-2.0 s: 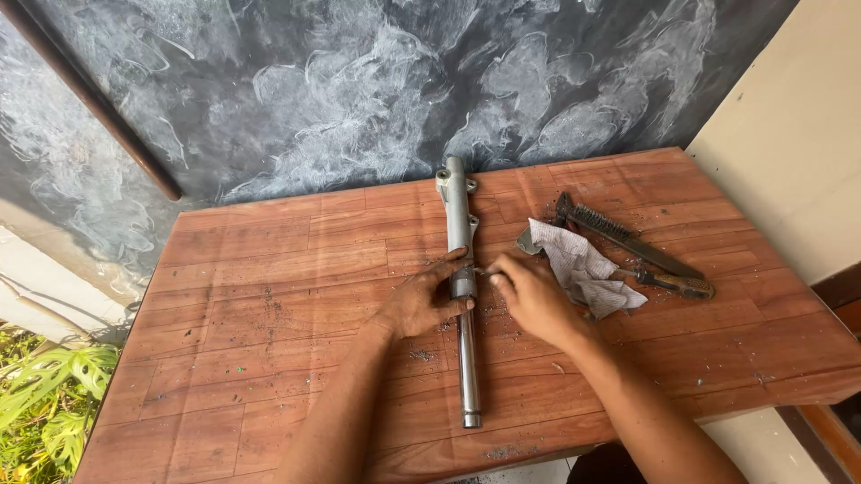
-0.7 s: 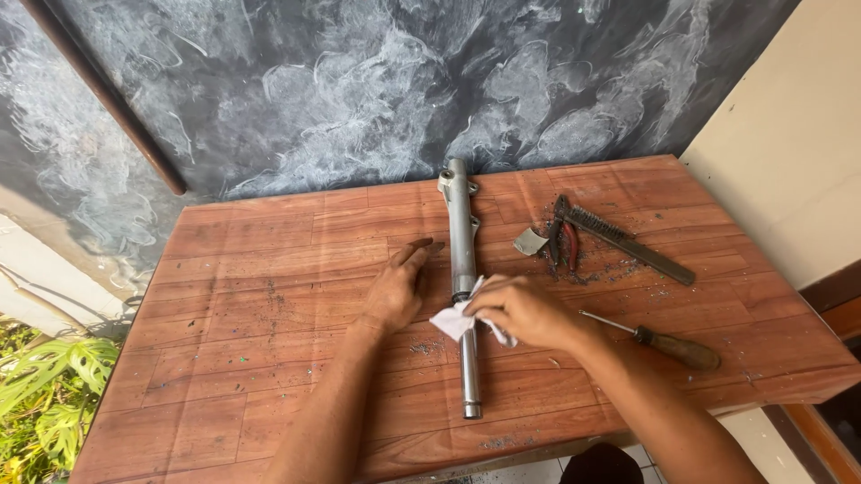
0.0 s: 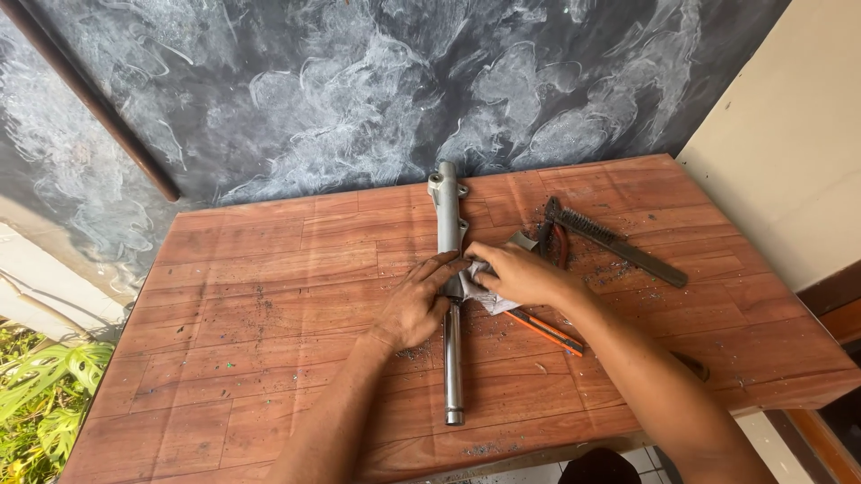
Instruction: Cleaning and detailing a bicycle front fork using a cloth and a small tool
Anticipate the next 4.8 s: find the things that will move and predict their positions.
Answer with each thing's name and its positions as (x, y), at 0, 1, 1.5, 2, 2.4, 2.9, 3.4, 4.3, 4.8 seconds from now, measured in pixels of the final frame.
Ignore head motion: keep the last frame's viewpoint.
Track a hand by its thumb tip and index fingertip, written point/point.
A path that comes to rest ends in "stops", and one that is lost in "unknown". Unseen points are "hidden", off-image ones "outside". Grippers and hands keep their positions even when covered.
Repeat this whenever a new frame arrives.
silver suspension fork leg: (451, 276) (450, 272) (451, 271) (450, 266) (445, 276) (444, 276) (448, 277) (425, 282) (411, 272)
white cleaning cloth: (486, 288) (499, 289) (499, 289) (495, 282) (438, 277) (426, 325) (503, 264) stops
wooden-handled screwdriver: (690, 366) (637, 340) (634, 231) (635, 242) stops
left hand: (442, 299)/(467, 263) (485, 312)/(489, 285) (485, 309)/(489, 289) (466, 282)/(468, 274) (433, 271)/(424, 260) (421, 281)/(441, 259) (429, 283)/(459, 266) (426, 297)/(428, 272) (423, 283)/(410, 266)
right hand: (483, 276)/(457, 241) (635, 350)/(616, 329) (634, 233)/(613, 220) (591, 228)/(576, 203) (454, 304)/(436, 261) (446, 320)/(440, 314) (541, 268)/(531, 254) (506, 316)/(504, 295) (489, 258)/(487, 234)

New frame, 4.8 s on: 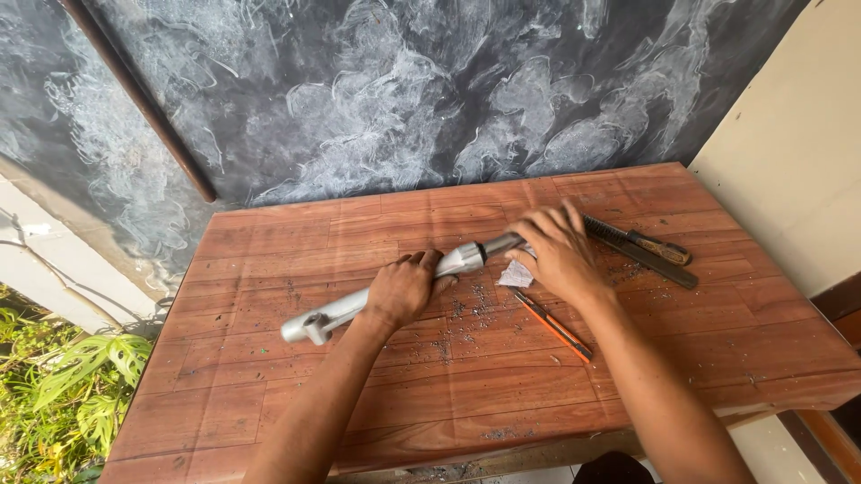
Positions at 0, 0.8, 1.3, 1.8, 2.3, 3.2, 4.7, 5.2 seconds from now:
silver suspension fork leg: (437, 268) (444, 231) (447, 272) (450, 289) (451, 311) (477, 303) (486, 297) (483, 297)
orange utility knife: (554, 325) (508, 276) (480, 246) (463, 272) (463, 284) (490, 274) (551, 249) (549, 246)
left hand: (449, 277)/(436, 262) (435, 214)/(459, 226) (449, 247)/(443, 236) (450, 246)/(439, 253) (441, 264)/(445, 247) (470, 301)/(468, 249) (494, 307)/(467, 242) (493, 305)/(464, 241)
right hand: (511, 254)/(509, 232) (521, 295)/(512, 273) (479, 260)/(474, 256) (454, 306)/(455, 277) (455, 304)/(461, 297) (466, 307)/(477, 282) (487, 242)/(483, 238) (484, 247)/(481, 245)

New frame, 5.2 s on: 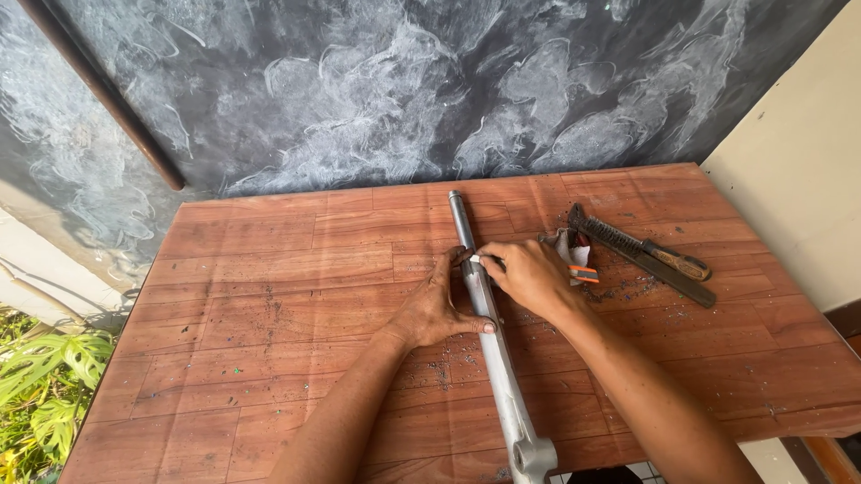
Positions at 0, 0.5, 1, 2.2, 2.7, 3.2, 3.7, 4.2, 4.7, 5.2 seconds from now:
orange utility knife: (570, 272) (577, 281) (577, 297) (579, 302) (580, 306) (580, 303) (581, 293) (578, 303) (578, 303) (586, 310)
left hand: (499, 329)/(465, 251) (498, 330)/(468, 251) (497, 331)/(478, 257) (496, 333)/(475, 258) (497, 331)/(475, 257) (497, 332)/(476, 257) (497, 332)/(476, 256) (497, 332)/(476, 257) (495, 332)/(475, 257) (495, 330)/(481, 261)
right hand: (488, 258)/(485, 255) (491, 267)/(487, 263) (494, 276)/(488, 270) (493, 275)/(484, 273) (494, 283)/(484, 284) (496, 283)/(490, 283) (498, 276)/(492, 277) (492, 280)/(486, 282) (493, 283)/(489, 285) (497, 287)/(494, 289)

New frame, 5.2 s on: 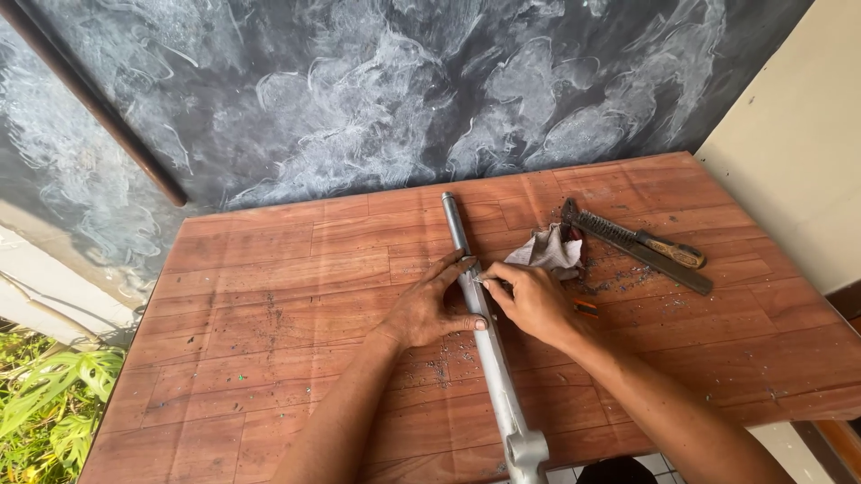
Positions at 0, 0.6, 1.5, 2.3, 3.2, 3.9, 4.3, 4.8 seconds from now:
orange utility knife: (577, 304) (579, 294) (579, 311) (575, 313) (583, 318) (578, 308) (590, 322) (580, 307)
left hand: (488, 327)/(473, 260) (490, 331)/(472, 262) (489, 333)/(472, 258) (491, 332)/(471, 258) (490, 332)/(472, 259) (493, 344)/(468, 257) stops
right hand: (489, 285)/(487, 287) (493, 279)/(486, 277) (493, 293)/(484, 293) (489, 285)/(483, 284) (492, 291)/(486, 294) (488, 290)/(481, 292) (494, 309)/(488, 314) (488, 287)/(483, 290)

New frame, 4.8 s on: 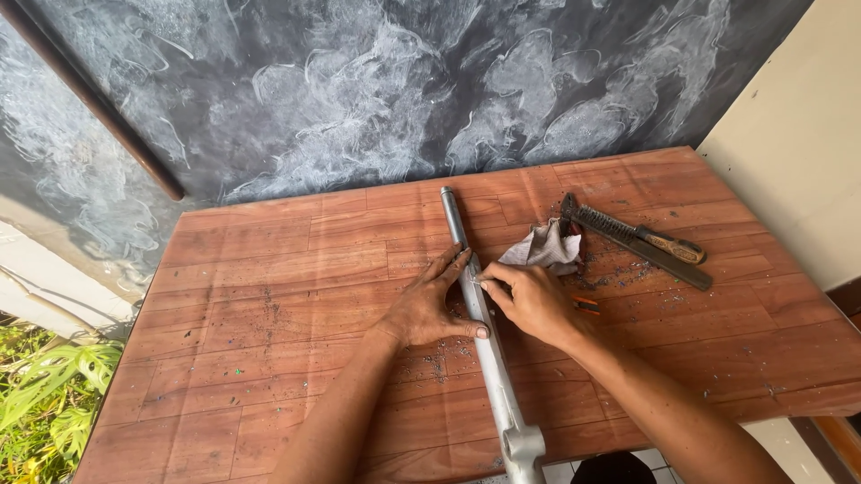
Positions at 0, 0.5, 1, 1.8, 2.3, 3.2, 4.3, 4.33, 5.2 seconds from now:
silver suspension fork leg: (480, 313) (480, 313) (479, 313) (476, 319) (471, 319) (452, 325) (460, 301) (460, 300) (483, 323)
orange utility knife: (579, 301) (584, 310) (581, 305) (489, 319) (468, 328) (498, 299) (474, 324) (481, 324) (579, 323)
left hand: (492, 337)/(467, 252) (494, 337)/(468, 251) (493, 336)/(467, 251) (477, 325)/(463, 255) (449, 325)/(455, 267) (436, 347)/(439, 319) (452, 314)/(447, 292) (452, 314)/(446, 292) (464, 334)/(466, 323)
right hand: (486, 281)/(481, 284) (488, 294)/(484, 299) (489, 290)/(484, 293) (461, 353)/(486, 304) (467, 357)/(481, 304) (527, 332)/(509, 300) (487, 339)/(472, 318) (496, 339)/(481, 318) (528, 239)/(550, 227)

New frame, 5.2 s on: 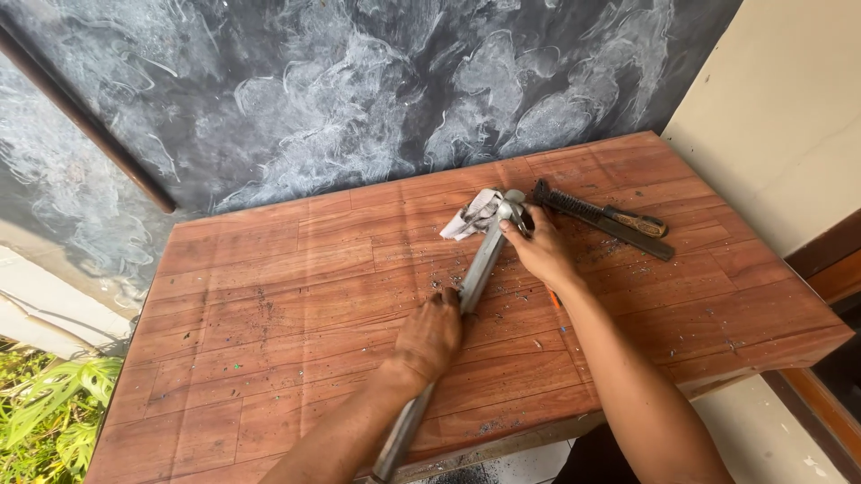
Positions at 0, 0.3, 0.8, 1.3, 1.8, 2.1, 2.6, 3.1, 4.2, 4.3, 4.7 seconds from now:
silver suspension fork leg: (464, 304) (472, 322) (463, 338) (463, 340) (465, 350) stops
orange utility knife: (553, 297) (518, 277) (460, 245) (463, 231) (539, 246) (542, 246) (544, 250) (479, 235) (470, 236) (464, 235) (543, 248)
left hand: (446, 315)/(449, 305) (486, 331)/(456, 317) (428, 236)/(438, 204) (437, 232)/(444, 214) (439, 245)/(444, 227) (442, 243)/(448, 225) stops
right hand: (500, 223)/(521, 211) (462, 240)/(485, 210) (436, 254)/(454, 218) (477, 233)/(467, 228) (465, 233)/(454, 228) (460, 236)/(452, 231) (466, 236)/(456, 229) (484, 251)/(475, 242) (482, 243)/(470, 234) (476, 238)/(466, 227) (465, 234)/(456, 231)

